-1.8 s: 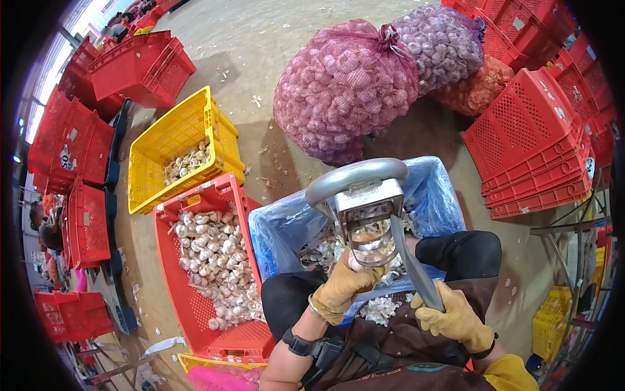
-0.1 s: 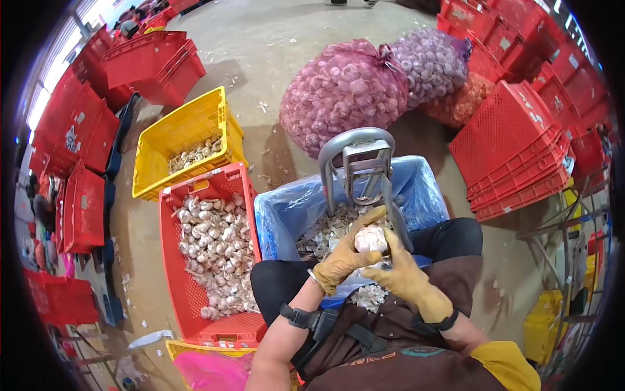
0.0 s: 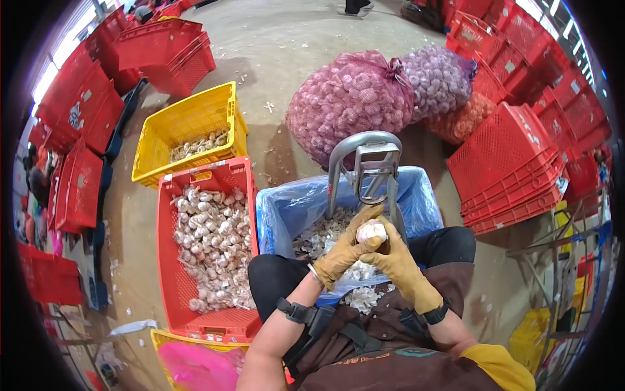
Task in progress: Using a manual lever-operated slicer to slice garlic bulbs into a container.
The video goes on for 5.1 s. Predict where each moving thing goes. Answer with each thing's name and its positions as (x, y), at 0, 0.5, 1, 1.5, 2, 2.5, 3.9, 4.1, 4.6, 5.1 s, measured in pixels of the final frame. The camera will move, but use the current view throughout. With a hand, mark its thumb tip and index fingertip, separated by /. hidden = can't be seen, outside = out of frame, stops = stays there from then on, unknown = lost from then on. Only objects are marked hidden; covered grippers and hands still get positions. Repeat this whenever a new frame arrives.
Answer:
grey metal slicer lever: (395, 215) (395, 215) (406, 224) (404, 207) (406, 196) (411, 190) (416, 207) (395, 223) stops
white garlic bulb: (371, 233) (360, 249) (358, 241) (259, 330) (190, 377) hidden hidden hidden hidden hidden
white garlic bulb: hidden hidden hidden hidden hidden hidden (217, 232) (288, 251) (406, 266) (367, 250)
white garlic bulb: hidden hidden hidden hidden hidden hidden (217, 257) (267, 280) (370, 280) (360, 273)
left hand: (379, 243)/(376, 208) (375, 252)/(373, 245) (362, 228)/(368, 234) (376, 214)/(382, 218) (182, 369)/(185, 365) (207, 252)/(201, 249) (219, 245)/(216, 230) (277, 258)/(283, 246) (391, 245)/(402, 229) (377, 249)/(378, 239)
right hand: (363, 253)/(374, 220) (390, 242)/(388, 233) (406, 249)/(406, 245) (398, 232)/(397, 228) (402, 218)/(397, 210) (405, 216)/(404, 205) (404, 234)/(412, 219) (390, 260)/(408, 218) (419, 250)/(404, 246) (443, 227)/(434, 218)

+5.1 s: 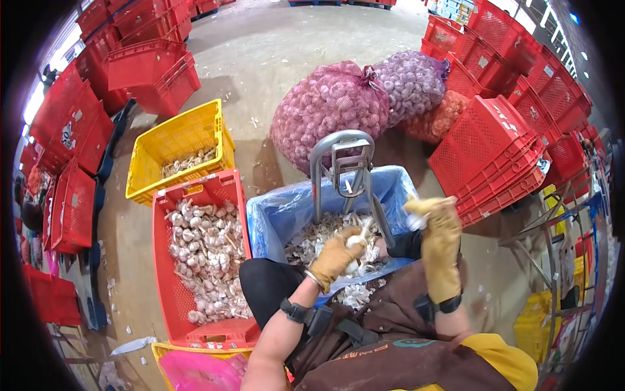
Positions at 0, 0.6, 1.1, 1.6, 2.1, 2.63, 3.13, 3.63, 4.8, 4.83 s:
grey metal slicer lever: (381, 219) (389, 212) (379, 210) (377, 204) (377, 204) (377, 204) (383, 218) (389, 217) stops
white garlic bulb: (356, 243) (351, 218) (355, 215) (365, 225) (366, 237) (366, 234) (359, 228) (355, 223) (349, 219) (351, 219)
white garlic bulb: (352, 266) (350, 242) (353, 241) (351, 256) (349, 272) (349, 269) (351, 262) (350, 260) (347, 253) (347, 253)
left hand: (365, 242)/(366, 233) (355, 216)/(358, 210) (359, 214)/(357, 205) (365, 234)/(364, 211) (368, 246)/(374, 233) (369, 244)/(376, 225) (369, 241)/(362, 215) (369, 239)/(362, 213) (363, 226)/(354, 209) (365, 227)/(356, 210)
right hand: (423, 211)/(414, 204) (394, 246)/(396, 246) (375, 234)/(380, 225) (384, 235)/(383, 228) (367, 249)/(367, 222) (378, 239)/(375, 233) (378, 238)/(385, 216) (395, 243)/(383, 239) (389, 246)/(384, 238) (390, 246)/(386, 239)

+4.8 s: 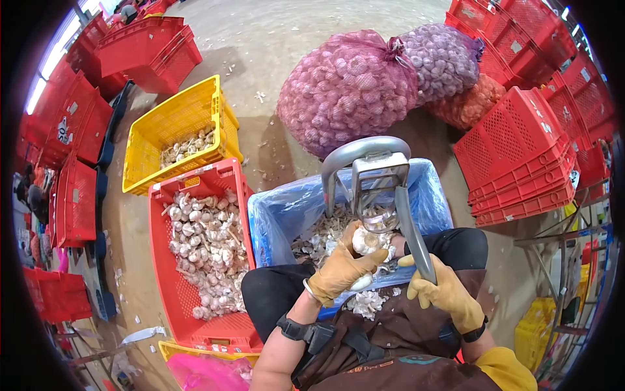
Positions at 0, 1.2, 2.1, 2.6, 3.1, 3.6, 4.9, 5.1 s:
grey metal slicer lever: (414, 240) (412, 249) (416, 249) (412, 250) (403, 231) (399, 267) stops
white garlic bulb: (367, 239) (374, 243) (372, 244) (371, 242) (367, 240) (371, 261) (325, 240) (360, 287)
white garlic bulb: (360, 282) (377, 283) (376, 284) (375, 282) (360, 281) (362, 286) (374, 283) (400, 273)
left hand: (384, 254)/(374, 226) (394, 250)/(380, 229) (395, 250)/(383, 235) (392, 249)/(384, 232) (385, 253)/(379, 230) (356, 241)/(380, 244) (298, 223)/(319, 228) (377, 260)/(383, 256)
right hand: (411, 280)/(407, 264) (404, 286)/(412, 274) (410, 302)/(419, 282) (405, 298)/(410, 281) (393, 258)/(401, 241) (375, 279)/(390, 257) (381, 284)/(370, 272) (409, 284)/(395, 258)

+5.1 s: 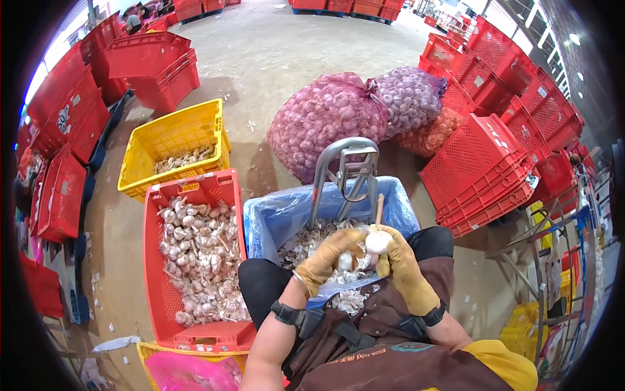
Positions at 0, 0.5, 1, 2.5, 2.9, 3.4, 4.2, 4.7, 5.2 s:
grey metal slicer lever: (373, 203) (373, 203) (373, 203) (373, 203) (373, 203) (373, 203) (387, 206) (385, 218) (384, 220)
white garlic bulb: (378, 241) (362, 254) (332, 238) (357, 236) (336, 242) (351, 238) (356, 221) stops
left hand: (358, 232)/(362, 236) (376, 263)/(371, 237) (345, 236)/(344, 235) (371, 245)/(367, 225) (358, 251)/(347, 225) (366, 249)/(354, 222) (373, 226)/(360, 211) (372, 226)/(356, 213) (371, 228)/(358, 216)
right hand: (386, 245)/(373, 233) (367, 250)/(363, 246) (414, 208)/(414, 194) (370, 235)/(365, 231) (384, 239)/(378, 239) (356, 243)/(360, 230) (386, 255)/(386, 254) (383, 262)/(384, 257) (384, 259)/(383, 256)

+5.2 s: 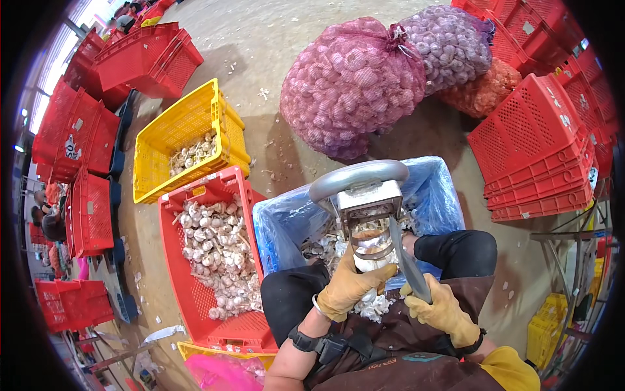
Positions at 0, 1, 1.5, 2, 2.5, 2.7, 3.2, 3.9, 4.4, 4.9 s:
grey metal slicer lever: (410, 268) (412, 273) (412, 274) (406, 261) (403, 252) stops
white garlic bulb: hidden (371, 299) (371, 298) (371, 293) (366, 300) (364, 302) (360, 307) outside hidden hidden
white garlic bulb: (371, 256) (371, 261) (372, 260) (369, 253) (374, 281) (383, 292) (371, 291) (224, 389) hidden hidden
left hand: (394, 269)/(381, 241) (395, 268)/(387, 251) (392, 268)/(389, 257) (392, 263)/(385, 242) (384, 302)/(378, 249) (391, 310)/(390, 256) (355, 263)/(382, 269) (210, 390)/(220, 382) (201, 316)/(195, 312) (237, 298)/(233, 294)
right hand: (408, 300)/(409, 290) (405, 314)/(413, 297) (408, 313)/(418, 302) (398, 283)/(408, 271) (402, 289)/(409, 270) (381, 279)/(396, 267) (381, 316)/(387, 281) (378, 286)/(365, 279) (362, 286)/(356, 282) (366, 295)/(365, 289)

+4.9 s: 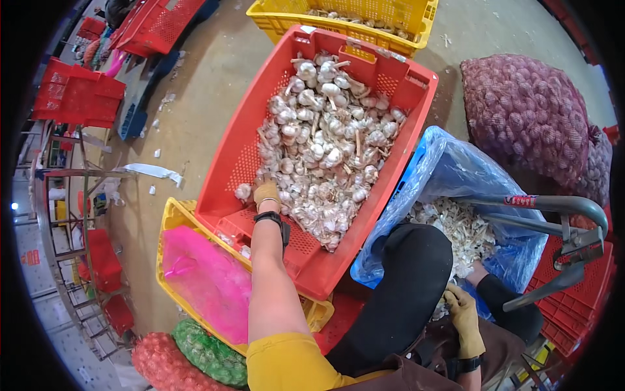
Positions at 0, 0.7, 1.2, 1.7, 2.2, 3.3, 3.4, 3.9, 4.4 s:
grey metal slicer lever: (542, 290) (542, 290) (542, 290) (542, 290) (542, 290) (537, 289) (538, 290) (522, 262) (541, 276)
white garlic bulb: hidden (345, 163) (535, 307) (519, 302) (517, 269) (514, 247) (515, 246) (516, 245) (521, 294)
left hand: (274, 189)/(272, 181) (329, 136)/(368, 154) (540, 324)/(541, 285) (517, 319)/(531, 288) (522, 283)/(523, 272) (523, 259)/(520, 250) (524, 259)/(521, 250) (526, 257)/(524, 243) (513, 320)/(535, 280)
right hand: (446, 293)/(444, 287) (461, 298)/(452, 286) (513, 334)/(544, 312) (528, 308)/(531, 300) (523, 315)/(553, 297) (518, 315)/(512, 309) (519, 316)/(512, 311) (505, 281)/(510, 273) (523, 295)/(521, 282)

